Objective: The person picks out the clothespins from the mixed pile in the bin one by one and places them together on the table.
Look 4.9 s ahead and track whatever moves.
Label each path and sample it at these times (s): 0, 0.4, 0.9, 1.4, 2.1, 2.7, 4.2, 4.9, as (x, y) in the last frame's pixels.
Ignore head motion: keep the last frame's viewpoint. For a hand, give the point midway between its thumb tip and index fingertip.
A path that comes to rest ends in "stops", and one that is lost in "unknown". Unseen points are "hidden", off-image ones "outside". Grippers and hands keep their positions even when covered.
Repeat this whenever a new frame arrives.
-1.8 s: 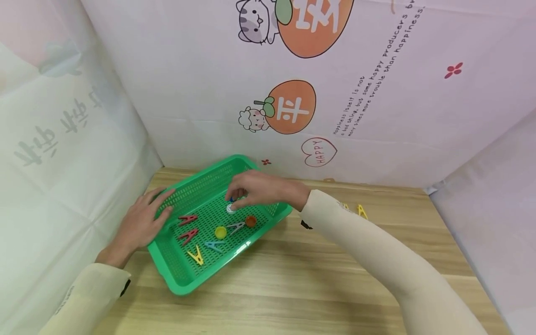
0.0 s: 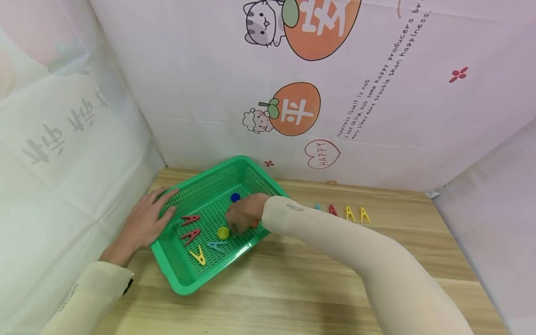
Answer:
gray clothespin: (237, 229) (235, 230) (235, 228) (240, 228) (236, 230) (238, 221) (238, 206) (243, 200)
right hand: (244, 236) (245, 236) (248, 231) (252, 224) (254, 227) (248, 223) (246, 214) (253, 207)

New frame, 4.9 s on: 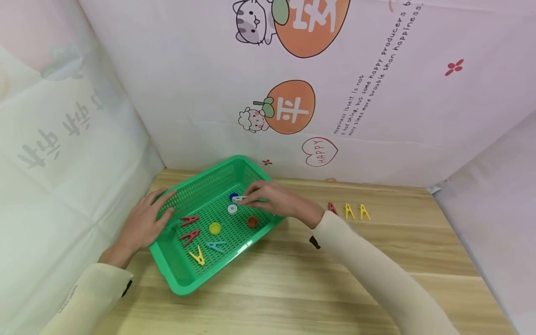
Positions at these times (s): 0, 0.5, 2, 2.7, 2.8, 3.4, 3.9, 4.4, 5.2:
gray clothespin: (239, 199) (253, 196) (340, 198) (376, 199) (379, 199) (382, 205) (376, 209) stops
right hand: (250, 207) (264, 205) (347, 208) (381, 208) (383, 208) (386, 212) (380, 214) (379, 216) (385, 212)

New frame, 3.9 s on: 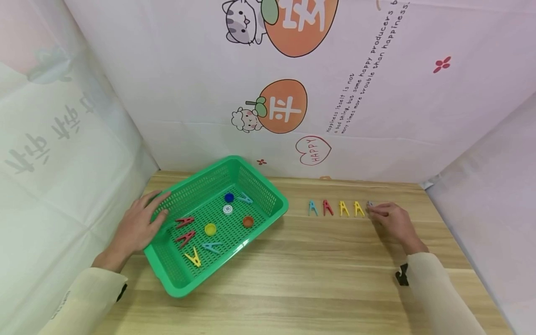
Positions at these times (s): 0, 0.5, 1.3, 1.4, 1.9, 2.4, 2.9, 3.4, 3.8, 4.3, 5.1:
right hand: (374, 211) (373, 213) (378, 209) (376, 209) (358, 205) (329, 201) (308, 196) (290, 191) (276, 189) (254, 186) (217, 188)

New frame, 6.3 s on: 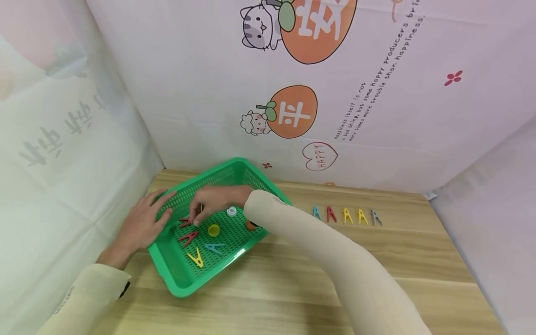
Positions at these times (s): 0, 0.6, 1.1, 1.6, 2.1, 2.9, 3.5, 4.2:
red clothespin: (189, 238) (189, 238) (188, 239) (203, 226) (204, 228) (204, 225) (205, 213) (231, 199)
right hand: (198, 225) (196, 241) (195, 245) (210, 227) (206, 225) (216, 224) (217, 213) (242, 201)

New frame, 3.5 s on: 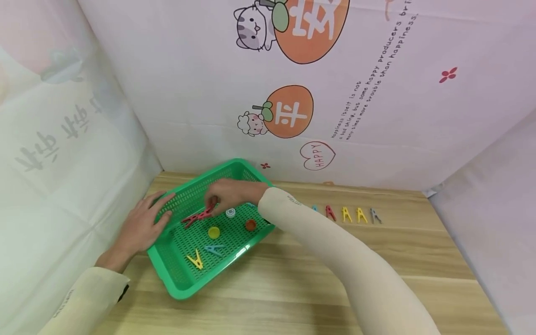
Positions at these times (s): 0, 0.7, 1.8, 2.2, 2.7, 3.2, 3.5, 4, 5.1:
red clothespin: (204, 214) (229, 200) (292, 201) (318, 208) (327, 222) (324, 230) (322, 234) (321, 234) (318, 235)
right hand: (215, 214) (239, 201) (299, 204) (326, 212) (336, 226) (331, 235) (328, 239) (325, 241) (322, 240)

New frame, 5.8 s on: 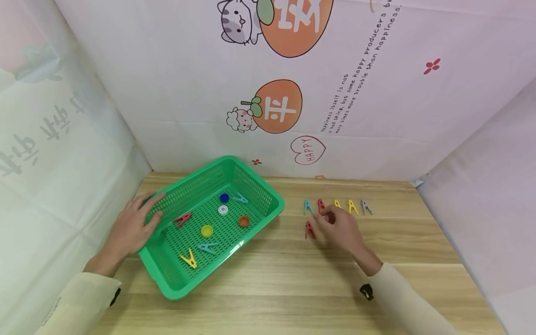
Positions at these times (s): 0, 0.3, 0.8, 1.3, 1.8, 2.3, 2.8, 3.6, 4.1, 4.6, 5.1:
red clothespin: (183, 220) (183, 220) (183, 220) (183, 220) (183, 220) (183, 220) (183, 220) (183, 220) (181, 220) (191, 218) (202, 213)
right hand: (322, 216) (319, 204) (292, 192) (261, 181) (235, 174) (213, 179) (203, 195) (188, 208) (187, 219) (200, 219) (203, 211)

